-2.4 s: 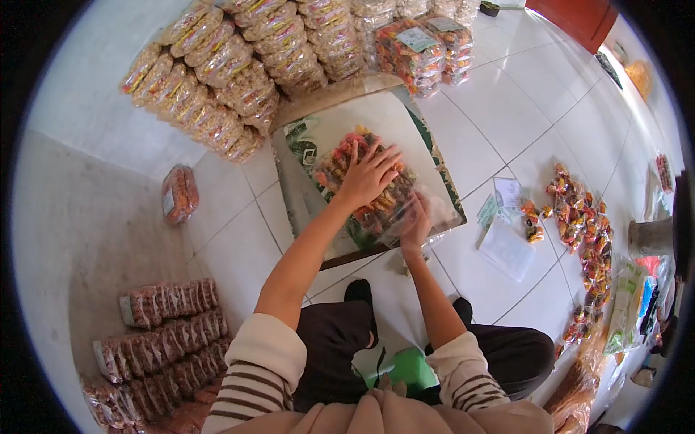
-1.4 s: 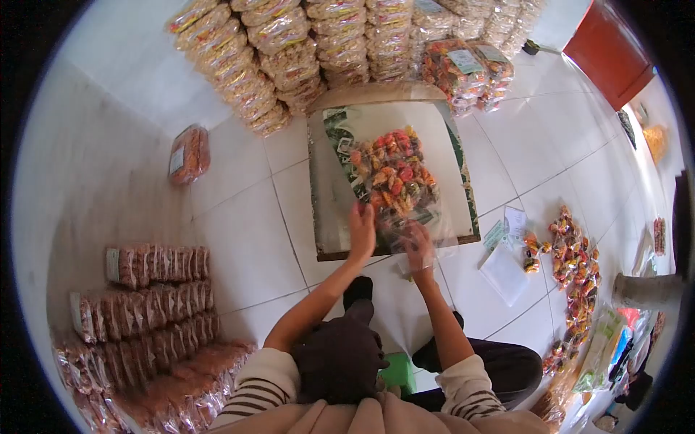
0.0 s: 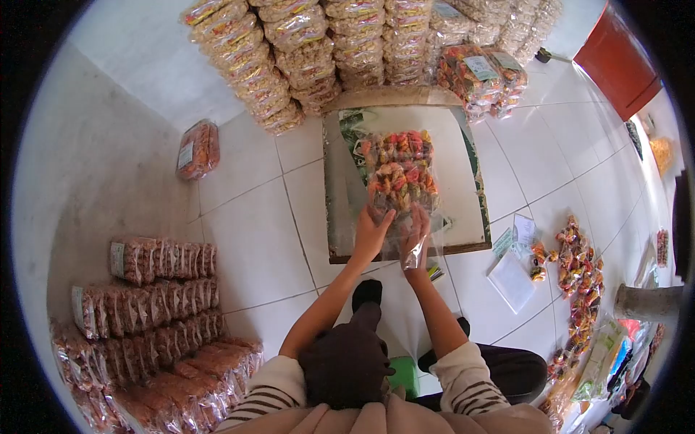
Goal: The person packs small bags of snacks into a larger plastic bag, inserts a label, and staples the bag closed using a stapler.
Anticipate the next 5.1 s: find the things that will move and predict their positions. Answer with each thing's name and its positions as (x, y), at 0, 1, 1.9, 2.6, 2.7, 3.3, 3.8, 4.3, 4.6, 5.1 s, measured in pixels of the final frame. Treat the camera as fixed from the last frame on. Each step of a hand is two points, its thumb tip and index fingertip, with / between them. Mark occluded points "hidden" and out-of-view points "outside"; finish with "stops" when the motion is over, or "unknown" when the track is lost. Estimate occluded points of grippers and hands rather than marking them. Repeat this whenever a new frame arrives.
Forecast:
large clear plastic bag of snacks: (401, 184) (394, 180) stops
small snack packet with yellow label: (538, 275) (538, 275) (538, 275) (538, 275) (538, 275) (536, 271) (569, 273) (545, 282) (457, 297) (407, 236)
left hand: (393, 212)/(368, 201) (386, 215)/(371, 208) (414, 218)/(386, 200) (587, 325)/(586, 320) (579, 303)/(578, 297) (541, 274)/(531, 263) (574, 257)/(568, 253) (552, 271)/(549, 256) (485, 235)/(474, 206) (388, 260)/(379, 257)
right hand: (404, 225)/(414, 203) (397, 221)/(401, 203) (484, 285)/(480, 277) (588, 333)/(589, 326) (559, 325)/(557, 320) (538, 275)/(542, 274) (581, 275)/(575, 269) (559, 290)/(555, 279) (469, 296)/(464, 290) (414, 242)/(416, 235)

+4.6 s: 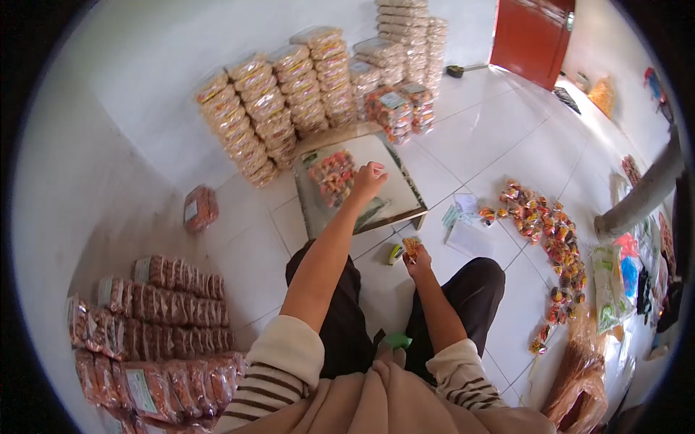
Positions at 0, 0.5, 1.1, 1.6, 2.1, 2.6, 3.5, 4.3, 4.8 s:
large clear plastic bag of snacks: (336, 179) (342, 184) (335, 182) (347, 177) (362, 196) (359, 197) (361, 198) (362, 189) (360, 183)
small snack packet with yellow label: (412, 248) (359, 215) hidden hidden (361, 170) (354, 173) (357, 180) hidden hidden
left hand: (390, 176)/(380, 165) (347, 229)/(340, 228) (313, 192)/(321, 198) (304, 127)/(306, 139) (345, 194)/(336, 175) (348, 177)/(341, 163) (347, 165)/(346, 165) (358, 213)/(360, 208) (361, 190)/(355, 175)
right hand: (417, 241)/(413, 240) (363, 215)/(364, 211) (353, 208)/(354, 196) (353, 130)/(352, 130) (381, 160)/(401, 131) (363, 169)/(363, 163) (366, 173)/(367, 168) (385, 207)/(377, 201) (367, 190)/(369, 172)

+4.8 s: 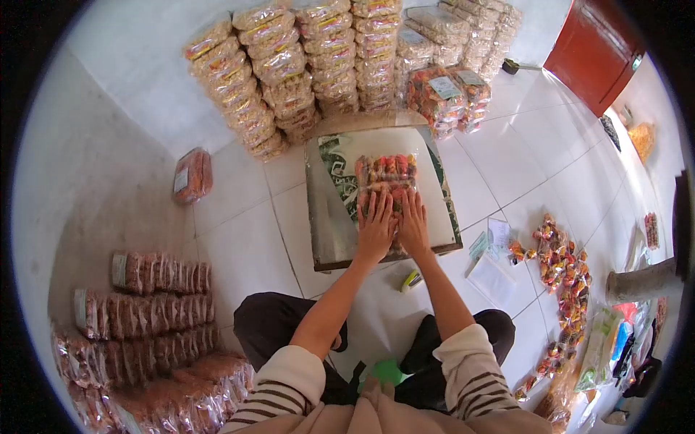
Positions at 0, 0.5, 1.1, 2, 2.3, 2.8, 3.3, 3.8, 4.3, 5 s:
green and white paper label: (478, 245) (478, 245) (478, 245) (494, 253) (506, 249) (530, 224) (493, 242) (499, 258) (496, 237) (403, 286)
left hand: (393, 217)/(389, 195) (423, 211)/(413, 188) (494, 250)/(496, 248) (500, 245)/(497, 241) (504, 243)/(507, 236) (530, 214)/(518, 212) (484, 243)/(477, 230) (493, 258)/(494, 246) (493, 234)/(488, 227) (385, 265)/(391, 248)
right hand: (399, 215)/(407, 191) (454, 211)/(457, 203) (520, 292)/(518, 290) (502, 256)/(507, 256) (522, 249)/(526, 249) (566, 230)/(568, 225) (503, 246)/(514, 245) (508, 265)/(507, 267) (498, 254)/(499, 249) (407, 306)/(410, 299)

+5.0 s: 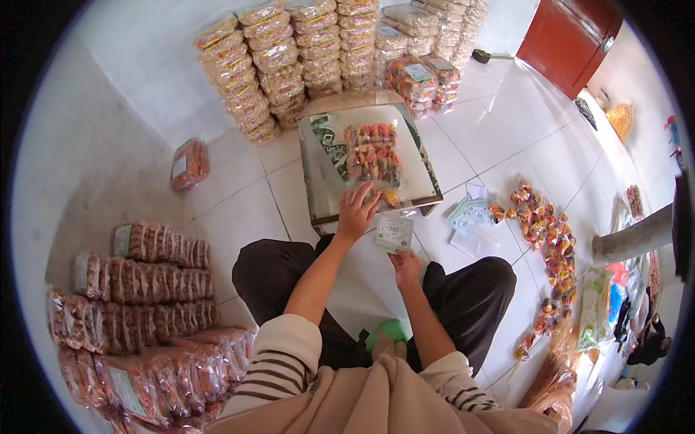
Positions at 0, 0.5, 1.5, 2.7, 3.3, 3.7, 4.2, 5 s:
small snack packet with yellow label: (390, 197) (390, 197) hidden hidden (384, 191) (386, 186) (388, 181) (392, 134)
green and white paper label: (393, 233) (389, 225) (382, 165) (381, 148) (376, 148) (376, 148) (376, 148) hidden
left hand: (375, 208)/(379, 190) (378, 204)/(384, 191) (369, 148)/(369, 136) (372, 149)/(379, 142) (374, 206)/(354, 189) (386, 213)/(364, 190) (378, 190)/(361, 187) (356, 95)/(353, 93)
right hand: (398, 249)/(400, 244) (390, 236)/(391, 232) (381, 202)/(387, 183) (361, 179)/(369, 158) (398, 205)/(396, 188) (393, 189)/(389, 178) (417, 203)/(431, 201) (432, 102)/(436, 103)

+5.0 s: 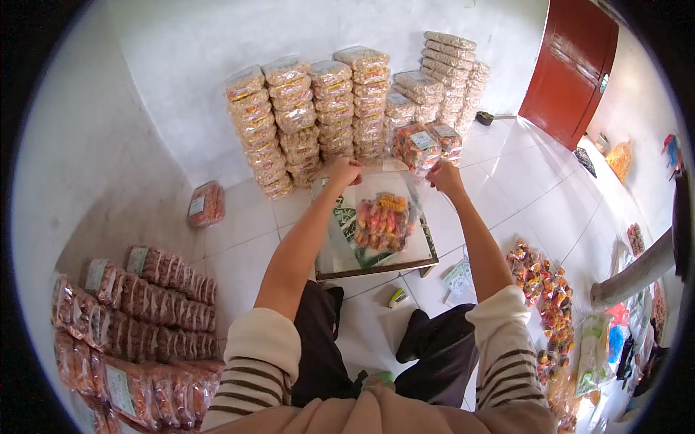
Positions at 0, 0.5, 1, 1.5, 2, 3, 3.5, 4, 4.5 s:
large clear plastic bag of snacks: (384, 217) (389, 224) (379, 227) (383, 233) (382, 227) (385, 222) stops
small snack packet with yellow label: (392, 203) (398, 209) (392, 215) (394, 227) (392, 215) stops
left hand: (363, 167)/(360, 164) (381, 228)/(381, 201) (373, 233)/(374, 206) (377, 234)/(377, 208) (378, 226)/(378, 202) (378, 195)/(374, 193) (376, 173)/(374, 171) (373, 178)/(371, 176) (372, 179)/(370, 179)
right hand: (428, 174)/(432, 174) (435, 182)/(439, 180) (393, 206)/(387, 203) (391, 221)/(383, 214) (393, 193)/(393, 190) (411, 189)/(411, 193) (438, 177)/(442, 168) (411, 186)/(421, 173) (414, 194)/(421, 186)

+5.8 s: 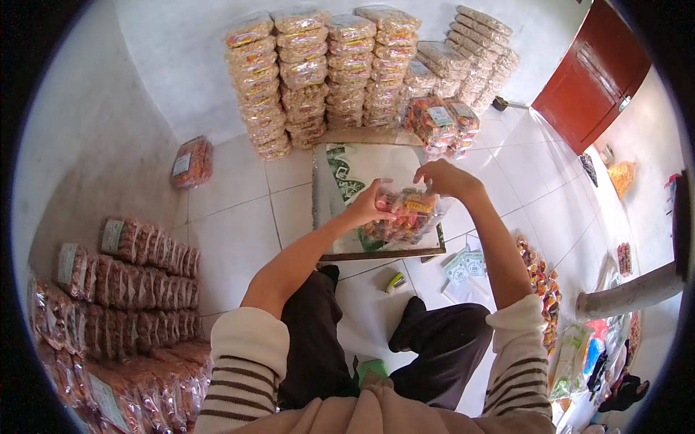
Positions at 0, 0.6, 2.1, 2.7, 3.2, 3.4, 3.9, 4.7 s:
left hand: (393, 217)/(390, 181) (393, 218)/(391, 183) (395, 218)/(392, 178) (401, 216)/(392, 177) (398, 218)/(397, 183) (400, 216)/(398, 181) (402, 207)/(381, 177) (407, 198)/(402, 173)
right hand: (428, 192)/(417, 183) (469, 156)/(462, 142) (467, 179)/(456, 171) (434, 225)/(445, 197) (425, 200)/(431, 186) (424, 197)/(427, 187) (427, 192)/(429, 186) (433, 195)/(434, 191)

